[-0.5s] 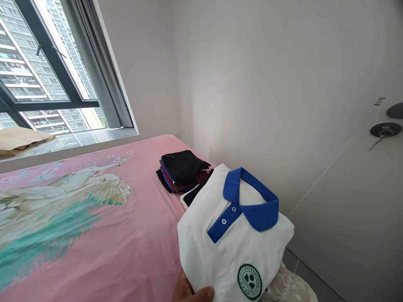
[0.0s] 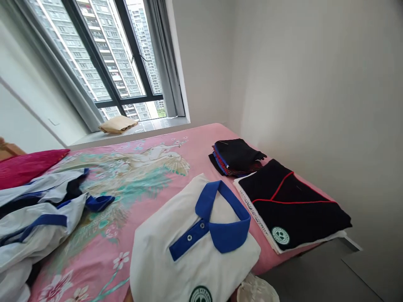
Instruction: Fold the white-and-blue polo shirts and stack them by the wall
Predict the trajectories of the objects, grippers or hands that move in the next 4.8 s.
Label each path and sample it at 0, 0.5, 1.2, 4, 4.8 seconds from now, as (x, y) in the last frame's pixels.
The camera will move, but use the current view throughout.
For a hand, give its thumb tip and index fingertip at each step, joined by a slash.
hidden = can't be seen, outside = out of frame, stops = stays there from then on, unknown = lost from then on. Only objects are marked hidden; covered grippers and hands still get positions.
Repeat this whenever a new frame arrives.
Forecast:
white polo shirt with blue collar and green badge: (241, 239) (193, 255) (195, 251) (139, 292) (184, 255)

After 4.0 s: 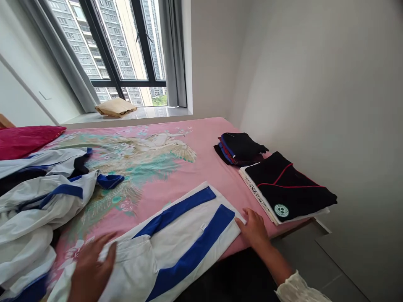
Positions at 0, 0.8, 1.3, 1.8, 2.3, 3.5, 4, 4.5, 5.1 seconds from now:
white polo shirt with blue collar and green badge: (167, 247) (200, 224) (174, 247) (164, 254) (184, 241) (214, 209) (216, 208) (213, 214) (211, 209)
left hand: (132, 235)/(132, 228) (203, 183)/(208, 184) (170, 206)/(182, 203) (195, 211)/(198, 200) (190, 196)/(194, 195) (215, 174)/(210, 176) (216, 171)/(212, 172) (214, 176)/(219, 176) (214, 165)/(216, 165)
right hand: (236, 219)/(240, 210) (238, 215)/(237, 214) (214, 259)/(210, 251) (219, 238)/(218, 224) (223, 229)/(223, 231) (256, 205)/(255, 210) (254, 199)/(255, 201) (249, 203)/(249, 194) (255, 191)/(252, 187)

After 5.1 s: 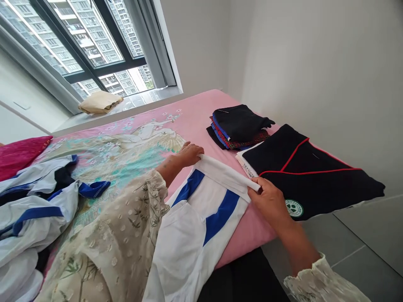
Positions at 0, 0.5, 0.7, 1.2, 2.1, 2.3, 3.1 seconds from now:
white polo shirt with blue collar and green badge: (195, 218) (169, 274) (167, 277) (173, 268) (175, 263) (179, 255) (177, 266)
left hand: (198, 158)/(202, 157) (121, 251)/(129, 251) (119, 266)/(131, 261) (157, 280)/(155, 252) (173, 196)/(166, 202) (177, 194)/(171, 200) (170, 216)/(167, 199)
right hand: (251, 189)/(247, 184) outside outside (225, 269)/(218, 247) (210, 236)/(211, 227) (215, 235)/(217, 232) (207, 240)/(211, 219)

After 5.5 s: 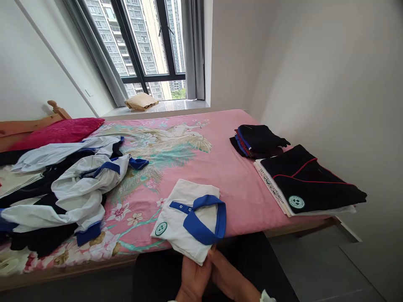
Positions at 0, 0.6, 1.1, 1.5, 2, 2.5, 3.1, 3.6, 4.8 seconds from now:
white polo shirt with blue collar and green badge: (189, 220) (200, 222) (210, 235) (259, 201) (307, 169) (309, 170) (307, 171) (297, 167) (300, 166)
right hand: (211, 251)/(198, 245) (216, 244)/(213, 230) (248, 252)/(236, 237) unknown

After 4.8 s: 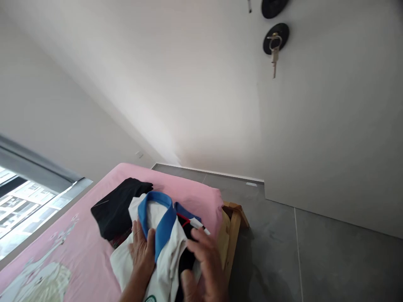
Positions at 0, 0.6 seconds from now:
white polo shirt with blue collar and green badge: (154, 247) (159, 272)
left hand: (149, 229)/(136, 219) (126, 275)/(121, 250)
right hand: (181, 274)/(185, 244) outside/(50, 279)

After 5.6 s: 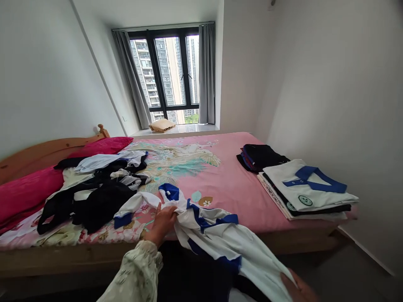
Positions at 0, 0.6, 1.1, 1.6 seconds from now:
white long-sleeved polo shirt with blue trim: (214, 235) (212, 233) (208, 230) (205, 224)

